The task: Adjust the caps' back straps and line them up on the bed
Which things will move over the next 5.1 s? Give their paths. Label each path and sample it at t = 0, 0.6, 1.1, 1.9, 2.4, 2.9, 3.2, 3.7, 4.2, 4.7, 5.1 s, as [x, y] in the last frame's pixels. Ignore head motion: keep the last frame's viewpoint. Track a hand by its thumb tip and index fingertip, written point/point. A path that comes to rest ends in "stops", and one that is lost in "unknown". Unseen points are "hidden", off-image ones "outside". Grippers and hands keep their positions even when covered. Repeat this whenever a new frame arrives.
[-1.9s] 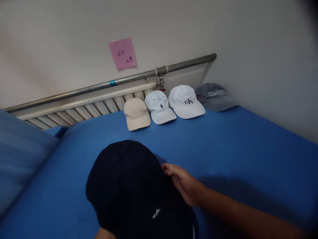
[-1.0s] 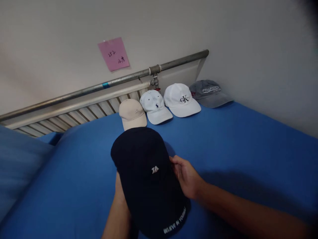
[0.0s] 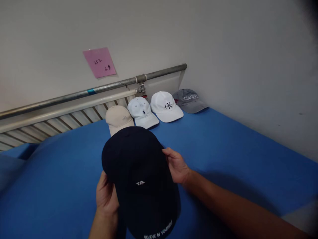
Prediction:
navy cap with white lettering: [141, 179] [144, 181] [141, 186] [141, 183] [147, 173] [129, 168] [124, 167] [134, 147] [135, 138] [79, 127] [81, 125]
left hand: [112, 166]/[118, 156] [111, 162]/[116, 154] [99, 169]/[110, 163] [107, 166]/[118, 159] [122, 163]/[124, 157] [106, 164]/[108, 154] [100, 164]/[101, 153] [118, 162]/[119, 157] [126, 166]/[124, 154] [81, 157]/[76, 150] [82, 149]/[78, 146]
right hand: [160, 151]/[153, 155] [158, 143]/[154, 147] [156, 144]/[146, 150] [158, 142]/[145, 148] [165, 136]/[153, 137] [153, 164]/[146, 159] [155, 176]/[145, 162] [158, 160]/[150, 146] [156, 154]/[149, 143] [150, 159]/[144, 155] [151, 158]/[145, 155]

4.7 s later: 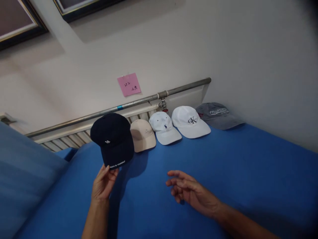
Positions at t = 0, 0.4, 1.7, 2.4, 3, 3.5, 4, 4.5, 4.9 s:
navy cap with white lettering: [113, 139] [112, 137] [119, 139] [119, 140] [119, 144] stops
left hand: [111, 166]/[108, 159] [110, 158]/[107, 156] [115, 155]/[112, 153] [115, 156]/[113, 155] [116, 159]/[110, 158] [143, 165]/[142, 163] [154, 165]/[155, 166] [154, 168]/[152, 168] [148, 165]/[131, 151]
right hand: [177, 180]/[169, 173] [178, 179]/[170, 174] [174, 185]/[169, 181] [173, 190]/[167, 185] [171, 191]/[166, 185] [171, 192]/[166, 185] [169, 182]/[165, 176] [182, 167]/[178, 162] [195, 155]/[198, 134]

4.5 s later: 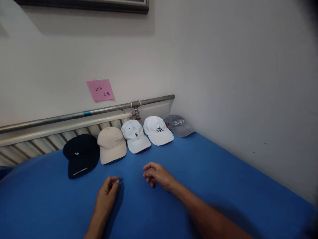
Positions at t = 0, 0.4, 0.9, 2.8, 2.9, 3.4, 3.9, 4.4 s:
gray cap with white lettering: [179, 125] [179, 125] [179, 125] [191, 124] [192, 124] [154, 208] [140, 195] [129, 190]
left hand: [120, 179]/[119, 179] [111, 177]/[92, 163] [108, 181]/[84, 166] [123, 185]/[122, 178] [124, 184]/[122, 177] [119, 177]/[139, 182] [129, 187]/[126, 181] [119, 177]/[120, 179]
right hand: [147, 174]/[144, 170] [157, 161]/[160, 141] [160, 161]/[164, 138] [199, 133]/[195, 132] [197, 135]/[196, 135] [171, 157]/[172, 157] [163, 157]/[160, 150] [142, 229]/[135, 222]

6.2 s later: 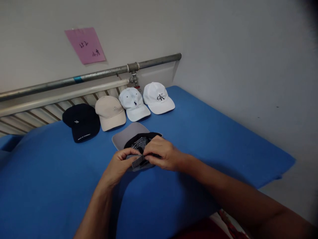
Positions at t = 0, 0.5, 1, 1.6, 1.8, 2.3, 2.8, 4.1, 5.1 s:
gray cap with white lettering: [137, 145] [137, 145] [137, 145] [137, 145] [137, 146] [137, 146] [137, 147] [81, 201] outside
left hand: [141, 157]/[140, 156] [142, 156]/[141, 158] [141, 156]/[140, 157] [140, 156]/[139, 157] [140, 157]/[139, 158] [139, 155]/[137, 157] [138, 156]/[138, 154] outside/[41, 235] outside
right hand: [147, 155]/[144, 157] [145, 156]/[147, 160] [147, 156]/[148, 158] [147, 158]/[147, 158] [148, 157]/[148, 158] [150, 154]/[152, 154] [149, 151]/[145, 154] unknown

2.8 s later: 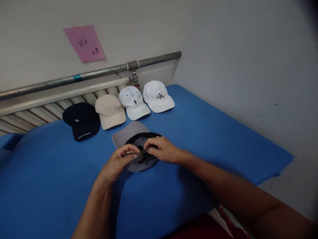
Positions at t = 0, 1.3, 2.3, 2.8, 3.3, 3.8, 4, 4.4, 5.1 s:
navy cap with white lettering: [81, 121] [81, 121] [81, 121] [81, 121] [81, 119] [80, 117] [119, 118] [143, 140] [141, 142]
gray cap with white lettering: [137, 145] [65, 214] outside outside stops
left hand: [138, 154]/[138, 152] [41, 237]/[43, 230] outside [70, 161]/[70, 161] unknown

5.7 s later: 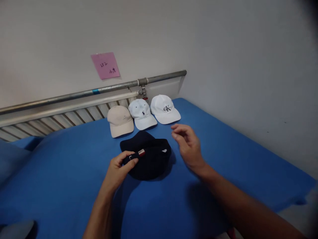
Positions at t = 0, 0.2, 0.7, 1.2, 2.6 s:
left hand: [137, 160]/[136, 156] [141, 162]/[142, 158] [141, 167]/[147, 161] [144, 163]/[148, 162] [144, 161]/[145, 161]
right hand: [171, 137]/[171, 135] [151, 162]/[143, 162] [149, 164]/[146, 166] [154, 161]/[147, 160] [158, 158]/[147, 153]

